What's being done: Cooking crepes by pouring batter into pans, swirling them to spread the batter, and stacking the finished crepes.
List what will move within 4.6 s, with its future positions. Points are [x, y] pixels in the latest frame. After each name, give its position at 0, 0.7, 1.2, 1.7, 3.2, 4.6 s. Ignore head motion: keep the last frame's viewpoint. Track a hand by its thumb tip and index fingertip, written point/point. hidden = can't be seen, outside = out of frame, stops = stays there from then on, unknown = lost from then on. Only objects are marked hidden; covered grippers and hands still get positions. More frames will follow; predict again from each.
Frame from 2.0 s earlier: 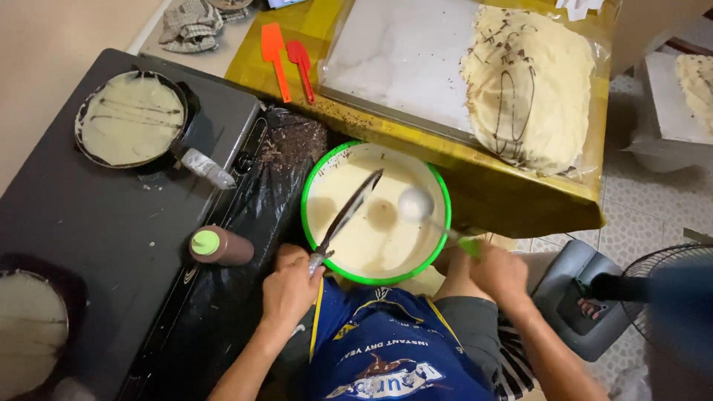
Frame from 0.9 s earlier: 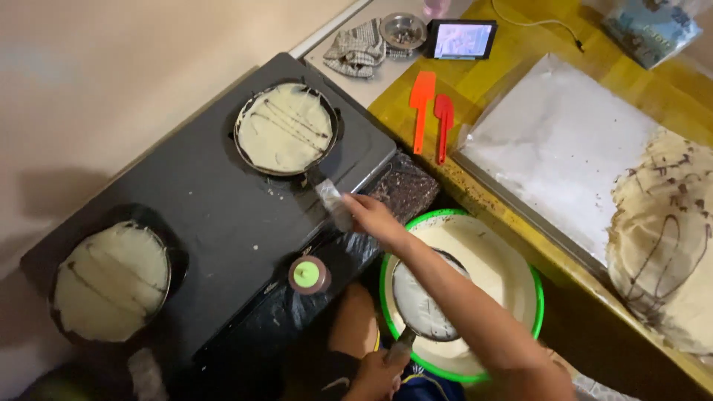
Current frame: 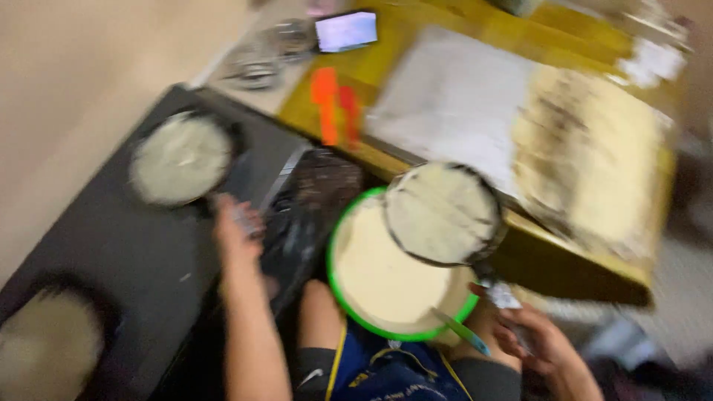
black frying pan with wrapped handle: [443, 214] [578, 179] [487, 156] [121, 302] [296, 259] [495, 311]
chocolate squeeze bottle with green cap: [248, 291] [248, 291] [248, 291] [248, 291] [423, 259] [249, 277]
left hand: [223, 198]/[242, 206] [366, 315]/[382, 318] [435, 313]/[420, 275] [246, 388]/[241, 378] [319, 361]/[313, 376] [422, 400]/[402, 393]
right hand: [503, 312]/[475, 288] [594, 273]/[608, 241] [490, 281]/[473, 291] [272, 311]/[284, 254] [398, 275]/[429, 229] outside

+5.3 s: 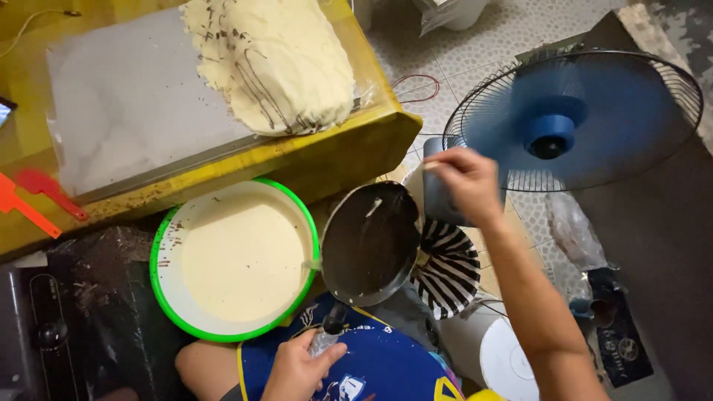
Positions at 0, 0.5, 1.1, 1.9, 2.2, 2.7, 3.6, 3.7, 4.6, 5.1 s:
black frying pan with wrapped handle: [370, 244] [351, 235] [316, 229] [131, 338] [152, 323] [187, 284] [185, 271] [176, 268] [218, 260] [200, 284]
ladle with green handle: [312, 265] hidden hidden [302, 267] [268, 259] [253, 265] [147, 300] [142, 313] [246, 222] [286, 228]
left hand: [343, 341]/[335, 342] [335, 328]/[324, 340] [318, 335]/[302, 354] outside [209, 394]/outside [210, 343]/[215, 360] [257, 329]/[270, 339] [259, 323]/[266, 333] [248, 345]/[249, 359] [223, 356]/[211, 373]
right hand: [429, 168]/[427, 167] [418, 209]/[421, 203] [456, 249]/[460, 233] [326, 265]/[331, 247] [327, 244]/[323, 236] [339, 246]/[326, 224] [279, 255]/[250, 257] [274, 260]/[254, 266] [340, 230]/[320, 207] [350, 234]/[345, 215]

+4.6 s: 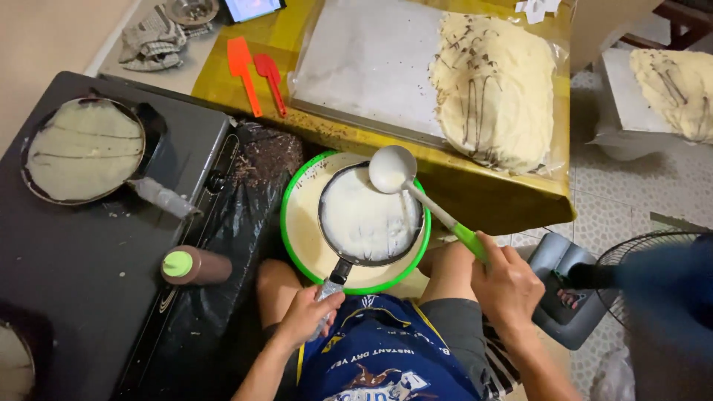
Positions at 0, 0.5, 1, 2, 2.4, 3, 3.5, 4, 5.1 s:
black frying pan with wrapped handle: [85, 151] [85, 151] [85, 151] [118, 147] [290, 68] [489, 121] [481, 117] [489, 122] [482, 94]
black frying pan with wrapped handle: [371, 214] [340, 222] [338, 236] [301, 204] [104, 139] [85, 153] stops
ladle with green handle: [428, 203] [427, 225] [401, 270] [409, 277] stops
left hand: [343, 294]/[334, 305] [317, 288]/[296, 295] [296, 290]/[294, 292] [310, 280]/[308, 296] [179, 190]/[196, 202] [167, 241]/[197, 235] [290, 260]/[305, 260] [325, 259]/[332, 260] [348, 270]/[345, 266]
right hand: [483, 259]/[480, 230] [468, 266]/[471, 248] [417, 288]/[420, 277] [149, 178]/[148, 197] [331, 147]/[334, 158] [490, 220]/[496, 204] [524, 188]/[531, 162] [528, 201]/[529, 169] [513, 186]/[524, 157]

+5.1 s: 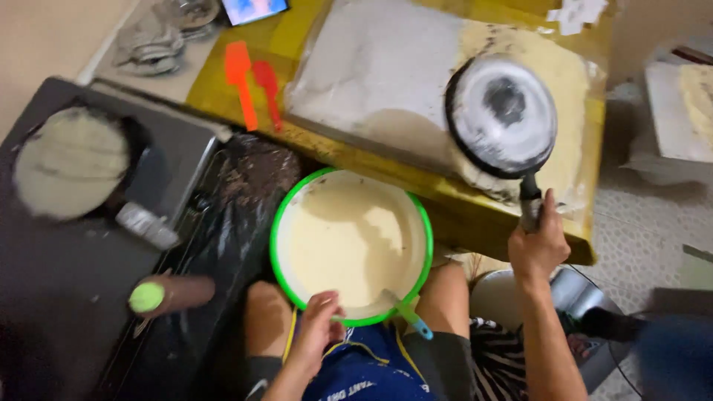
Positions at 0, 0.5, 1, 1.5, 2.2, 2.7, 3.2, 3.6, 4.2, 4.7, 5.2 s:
black frying pan with wrapped handle: [501, 116] [94, 267] [195, 299] [340, 289] outside outside outside outside [315, 263] [332, 248] [305, 233]
black frying pan with wrapped handle: outside outside outside outside outside outside outside [47, 289] stops
ladle with green handle: [408, 314] [408, 314] [408, 314] [408, 314] [408, 314] [408, 314] [408, 314] [408, 314] [399, 276] [406, 277] [376, 240]
chocolate squeeze bottle with green cap: [173, 294] [228, 300] [286, 306] [392, 330] [212, 262] [187, 268] stops
left hand: [339, 301]/[337, 295] [228, 381]/[222, 371] outside [325, 373]/[320, 394] outside outside outside outside [291, 338]/[287, 358] [300, 306]/[295, 324] [283, 296]/[289, 320]
right hand: [526, 224]/[542, 195] [263, 290]/[263, 285] [263, 324]/[284, 278] [365, 328]/[370, 316] [205, 291]/[221, 245] outside [86, 366]/[108, 377] [164, 319]/[175, 329] [436, 285]/[432, 283] [476, 310]/[466, 285] [449, 286]/[435, 259]

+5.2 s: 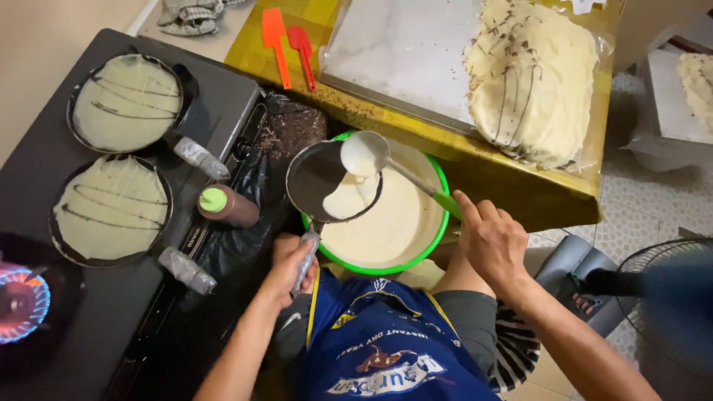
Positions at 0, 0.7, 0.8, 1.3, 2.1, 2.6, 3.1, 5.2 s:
black frying pan with wrapped handle: [333, 182] [382, 176] [391, 193] [395, 201] [368, 201] [369, 198] [372, 201] hidden
black frying pan with wrapped handle: [111, 209] [111, 209] [111, 209] [111, 209] [111, 209] [111, 209] [111, 209] outside
ladle with green handle: [407, 175] [401, 197] [416, 190] [443, 182] [425, 247] [421, 251] [434, 256] [434, 256]
left hand: [312, 237]/[316, 262] [359, 239]/[361, 261] [359, 239]/[358, 262] [363, 264]/[358, 280] [319, 249]/[307, 260] [324, 244]/[314, 256] [278, 289]/[291, 283] unknown
right hand: [470, 222]/[459, 196] [471, 240]/[457, 215] [472, 239]/[465, 209] [485, 242]/[484, 211] [449, 267]/[438, 251] [423, 278]/[429, 248] [254, 280]/[264, 269] [548, 56]/[562, 28]

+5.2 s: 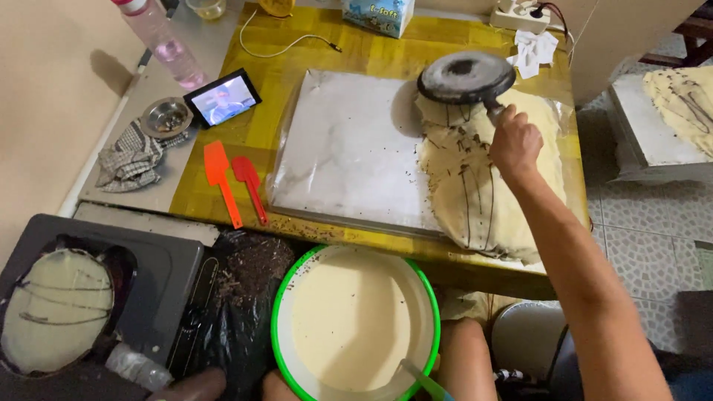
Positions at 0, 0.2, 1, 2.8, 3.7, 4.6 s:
black frying pan with wrapped handle: [466, 77] [425, 53] outside outside [331, 325] [321, 320]
ladle with green handle: [426, 381] [426, 381] [426, 381] [426, 381] [437, 342] [367, 344]
chocolate squeeze bottle with green cap: [192, 388] [192, 388] [193, 388] outside stops
right hand: [506, 140]/[513, 110] [467, 150]/[482, 132] outside/[205, 344] outside/[207, 377] [509, 363]/[500, 343] [459, 387]/[439, 356]

